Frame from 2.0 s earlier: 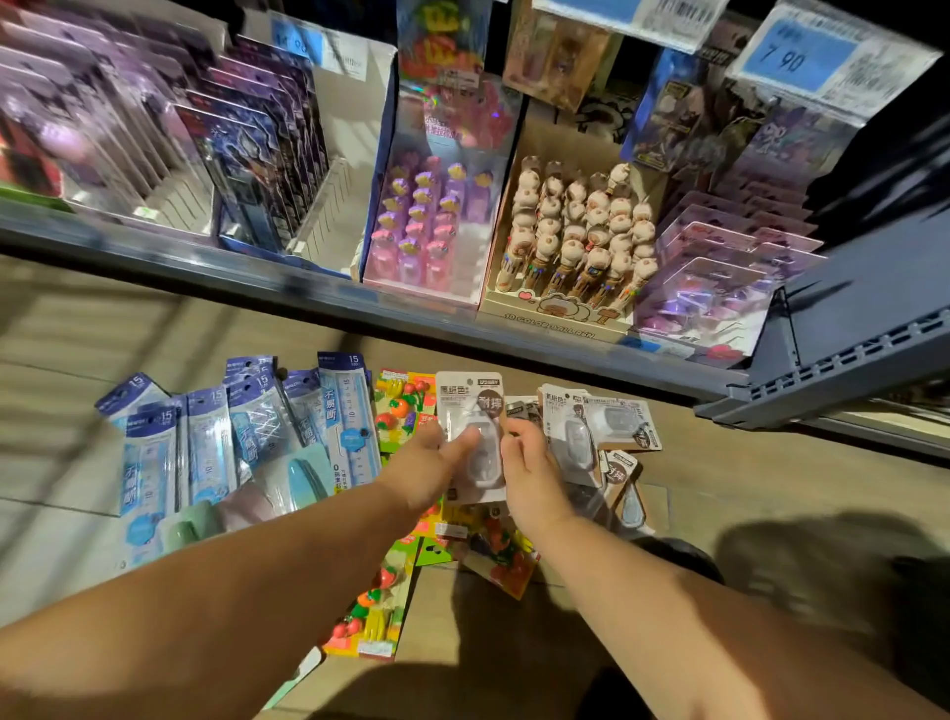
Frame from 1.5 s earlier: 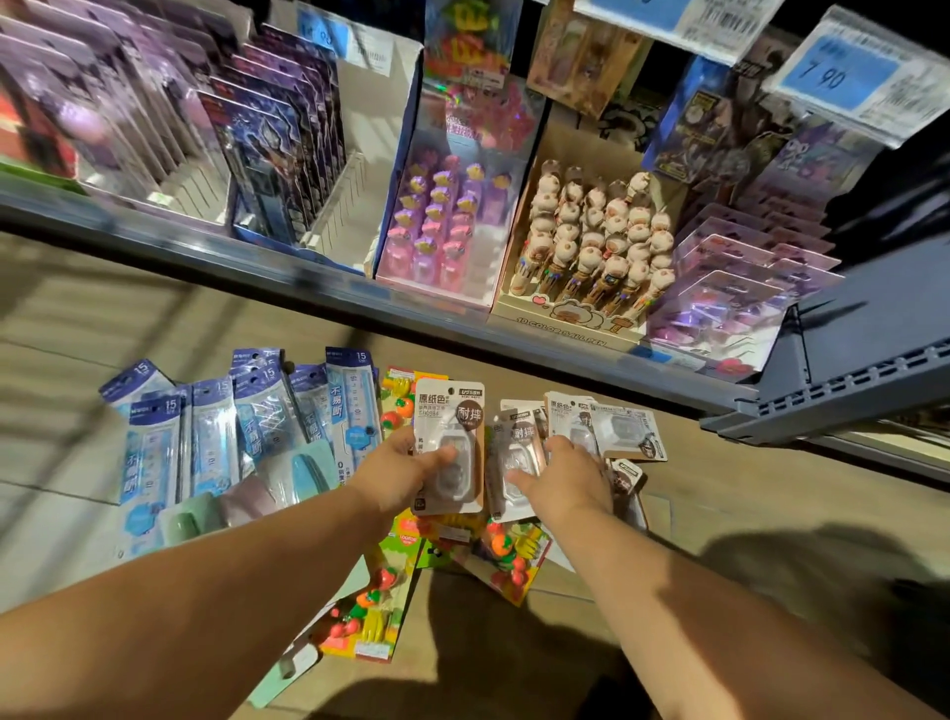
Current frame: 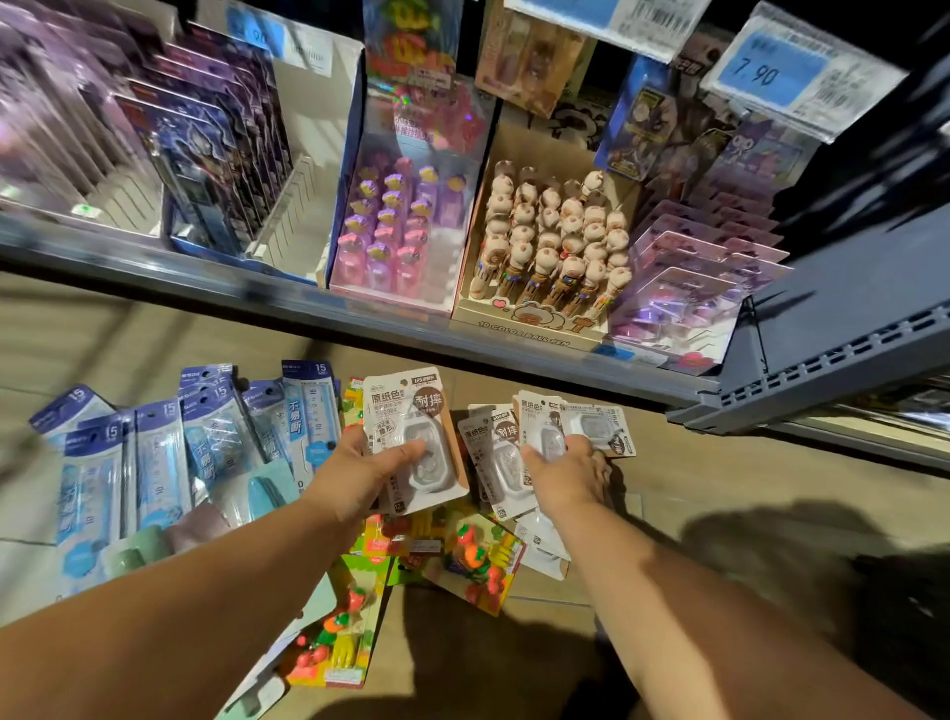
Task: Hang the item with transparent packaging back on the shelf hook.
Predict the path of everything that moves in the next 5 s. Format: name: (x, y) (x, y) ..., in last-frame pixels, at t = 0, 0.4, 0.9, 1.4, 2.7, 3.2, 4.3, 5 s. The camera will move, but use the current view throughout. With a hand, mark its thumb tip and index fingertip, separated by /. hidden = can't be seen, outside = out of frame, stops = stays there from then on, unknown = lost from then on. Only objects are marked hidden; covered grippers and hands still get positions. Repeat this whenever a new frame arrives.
white correction tape blister pack: hidden hidden hidden hidden (288, 325) (240, 76) outside outside
white correction tape blister pack: (414, 439) (419, 452) (420, 440) (390, 431) hidden hidden hidden hidden
white correction tape blister pack: (543, 430) (534, 439) (467, 431) (441, 440) (353, 316) outside hidden hidden
white correction tape blister pack: (499, 462) (499, 462) (499, 448) (499, 432) (442, 319) (502, 61) outside outside
left hand: (422, 445)/(405, 427) (428, 456)/(411, 438) (441, 439)/(429, 424) (433, 446)/(412, 425) (368, 327)/(336, 302) (406, 31)/(428, 106) unknown
right hand: (529, 445)/(568, 439) (512, 470)/(564, 441) (442, 469)/(472, 445) (487, 427)/(475, 445) (435, 307)/(438, 291) (490, 1)/(474, 41) outside outside

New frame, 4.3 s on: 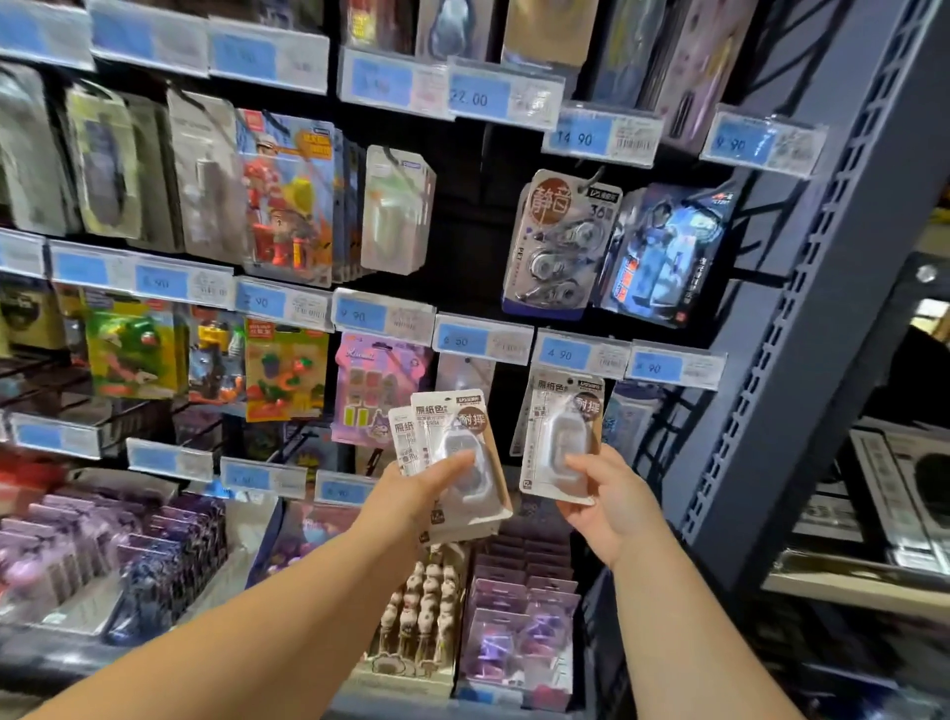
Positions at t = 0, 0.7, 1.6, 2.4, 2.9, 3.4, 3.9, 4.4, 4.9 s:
white correction tape blister pack: (408, 453) (439, 420) (438, 425) hidden hidden hidden (471, 446) (489, 461) (488, 457)
white correction tape blister pack: hidden hidden hidden (471, 458) (469, 453) (475, 447) (528, 449) (564, 442) (564, 436)
white correction tape blister pack: (462, 457) (492, 430) (486, 431) (566, 425) (560, 421) (551, 398) (551, 398) hidden hidden
white correction tape blister pack: (563, 438) (565, 429) (550, 409) hidden hidden hidden hidden hidden hidden
left hand: (478, 445)/(459, 445) (508, 424)/(505, 442) (483, 416)/(485, 432) (470, 422)/(466, 442) (465, 413)/(464, 440) (474, 410)/(470, 434) (491, 431)/(479, 448) (497, 441)/(479, 454) (486, 451)/(483, 455)
right hand: (561, 462)/(562, 438) (561, 452)/(561, 427) (494, 432)/(488, 441) (575, 427)/(569, 417) (573, 420)/(590, 426) (484, 442)/(492, 460) (525, 451)/(525, 445) (572, 452)/(579, 440) (566, 441)/(573, 430)

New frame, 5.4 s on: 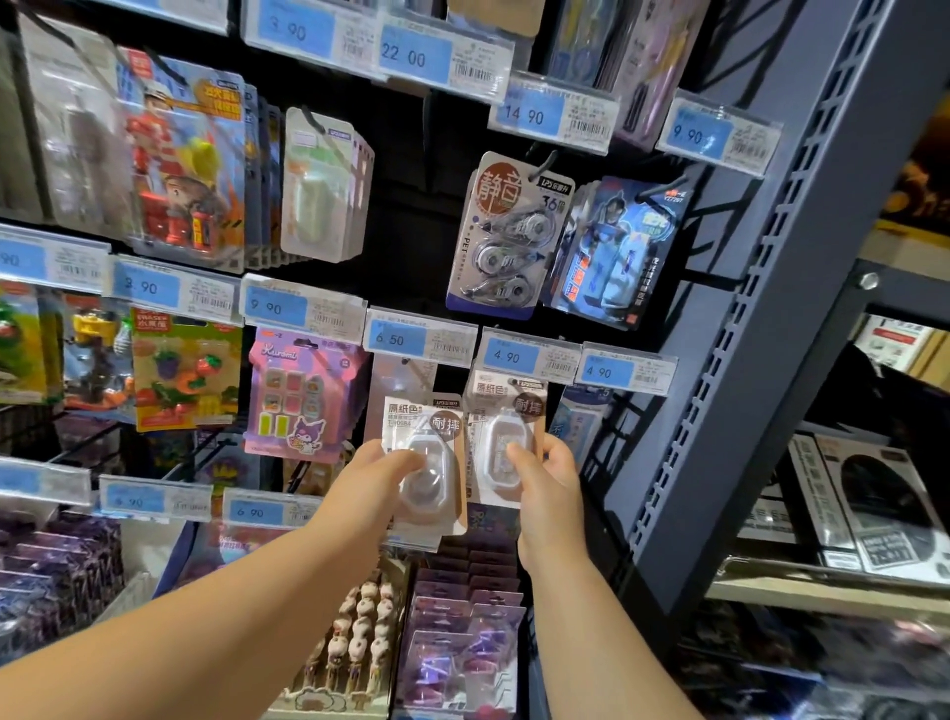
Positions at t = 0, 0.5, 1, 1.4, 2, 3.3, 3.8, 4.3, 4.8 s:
white correction tape blister pack: (425, 465) (449, 463) (483, 453) (507, 451) (505, 424) hidden hidden hidden hidden
white correction tape blister pack: (505, 441) (513, 423) hidden hidden hidden hidden hidden hidden hidden
left hand: (419, 457)/(408, 469) (450, 452)/(454, 450) (481, 462)/(474, 455) (500, 455)/(492, 449) (492, 432)/(467, 432) outside unknown
right hand: (509, 443)/(518, 429) (526, 433)/(537, 454) (483, 472)/(483, 458) (504, 461)/(508, 445) (510, 437)/(533, 455) outside outside outside outside

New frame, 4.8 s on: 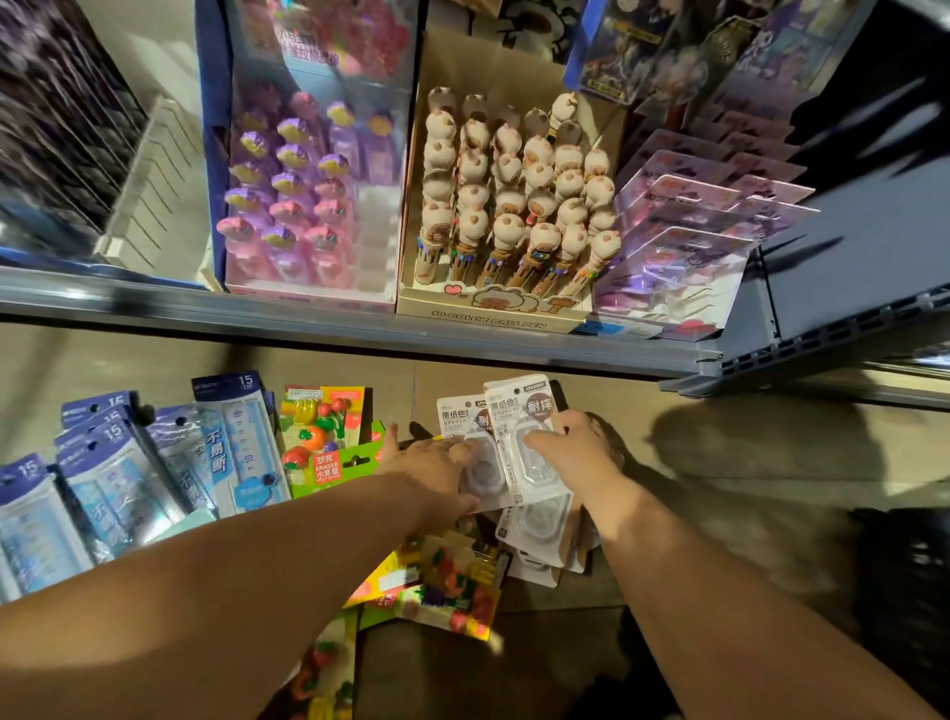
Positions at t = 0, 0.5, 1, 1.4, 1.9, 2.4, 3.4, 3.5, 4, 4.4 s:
white correction tape blister pack: (528, 438) (528, 441) (535, 443) (562, 443) (493, 434) (359, 490) (336, 471) (321, 465) (148, 398) hidden
white correction tape blister pack: (540, 523) (540, 523) (540, 523) (540, 523) (412, 559) hidden hidden hidden hidden hidden
white correction tape blister pack: (473, 450) (473, 450) (473, 450) (473, 450) (473, 450) (473, 450) (464, 444) (449, 450) (283, 370) hidden
left hand: (479, 491)/(475, 434) (453, 492)/(455, 433) (452, 498)/(453, 433) (470, 482)/(455, 437) (443, 507)/(455, 487) (365, 478)/(357, 448) (359, 475)/(348, 430) (350, 470)/(336, 423) (176, 396)/(174, 328) unknown
right hand: (522, 436)/(545, 427) (507, 442)/(524, 429) (513, 449)/(530, 422) (540, 440)/(534, 418) (486, 438)/(491, 405) (353, 476)/(364, 458) (432, 479)/(485, 430) (423, 484)/(462, 440) (312, 387)/(311, 348) unknown

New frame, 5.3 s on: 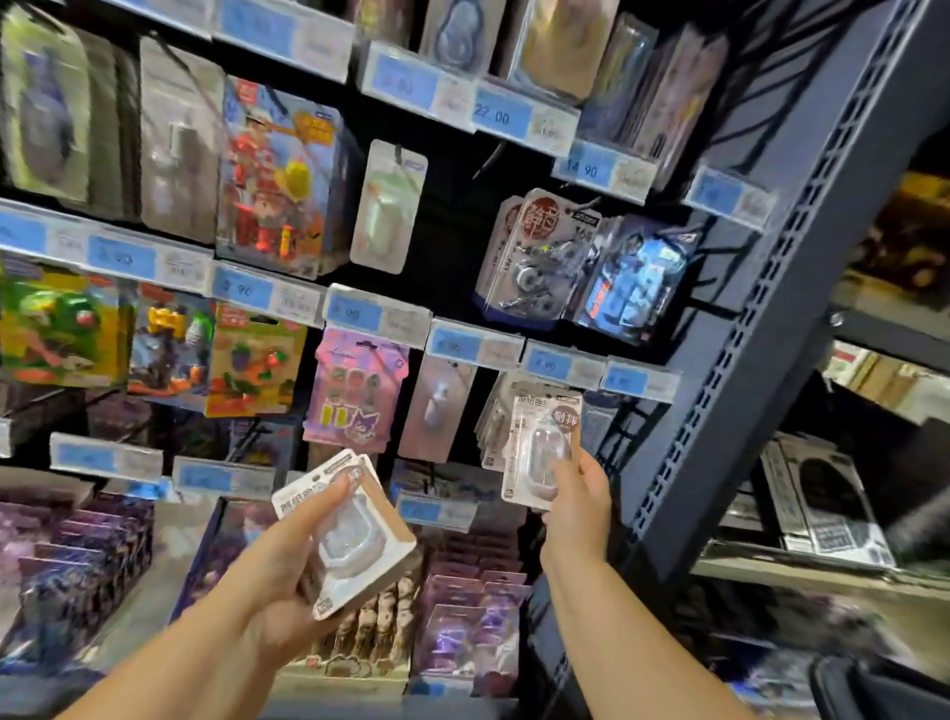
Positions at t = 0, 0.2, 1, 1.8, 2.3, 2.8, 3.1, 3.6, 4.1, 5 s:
white correction tape blister pack: (347, 534) (355, 520) (337, 516) (359, 482) (458, 445) (534, 442) (540, 445) (537, 434) (518, 426) (518, 426)
white correction tape blister pack: hidden hidden hidden (305, 503) (310, 505) (350, 510) (342, 508) (342, 509) (334, 504) (380, 533)
white correction tape blister pack: (542, 448) (544, 432) (513, 420) (513, 420) (513, 420) hidden hidden hidden hidden hidden
left hand: (365, 481)/(382, 496) (369, 480)/(382, 498) (375, 480)/(384, 494) (344, 483)/(335, 490) (329, 490)/(314, 489) (366, 494)/(358, 489) (357, 492)/(351, 488) (355, 491)/(347, 486) (352, 483)/(338, 480) (343, 506)/(335, 509)
right hand: (558, 450)/(561, 437) (561, 446)/(564, 425) (398, 482)/(394, 498) (398, 484)/(381, 481) (479, 460)/(475, 452) (544, 455)/(543, 457) (549, 455)/(548, 458) (551, 446)/(550, 444) (497, 441)/(501, 463) (421, 495)/(412, 472)

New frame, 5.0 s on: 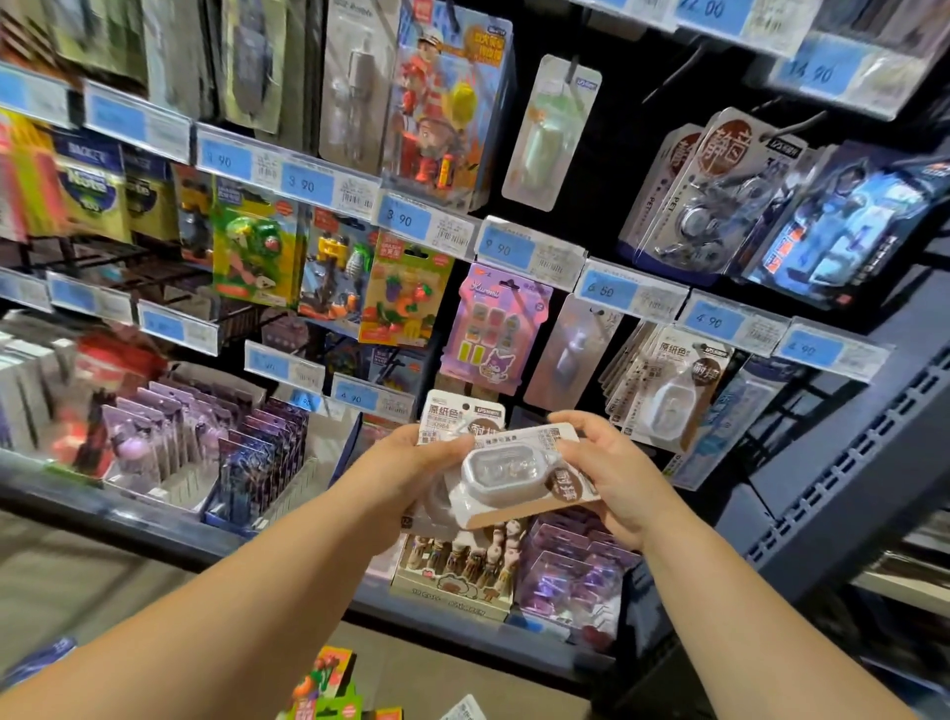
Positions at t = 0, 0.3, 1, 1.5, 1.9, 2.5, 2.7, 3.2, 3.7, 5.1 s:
white correction tape blister pack: (520, 474) (512, 442) (611, 408) (700, 405) (690, 398) (688, 386) (688, 386) (688, 386) hidden hidden
white correction tape blister pack: (450, 445) (437, 446) (459, 453) (473, 458) (471, 455) (489, 446) (504, 450) (651, 422) (690, 414) hidden
left hand: (478, 443)/(467, 445) (466, 440)/(448, 434) (484, 448)/(462, 425) (498, 450)/(483, 438) (497, 446)/(484, 437) (502, 437)/(494, 422) (511, 444)/(515, 427) (605, 457)/(619, 462) (647, 437)/(649, 451) outside
right hand: (551, 446)/(542, 422) (528, 444)/(524, 432) (631, 435)/(635, 405) (700, 436)/(707, 412) (689, 427)/(695, 410) (555, 444)/(555, 450) (513, 488)/(509, 460) (647, 454)/(645, 431) (691, 429)/(688, 407) outside

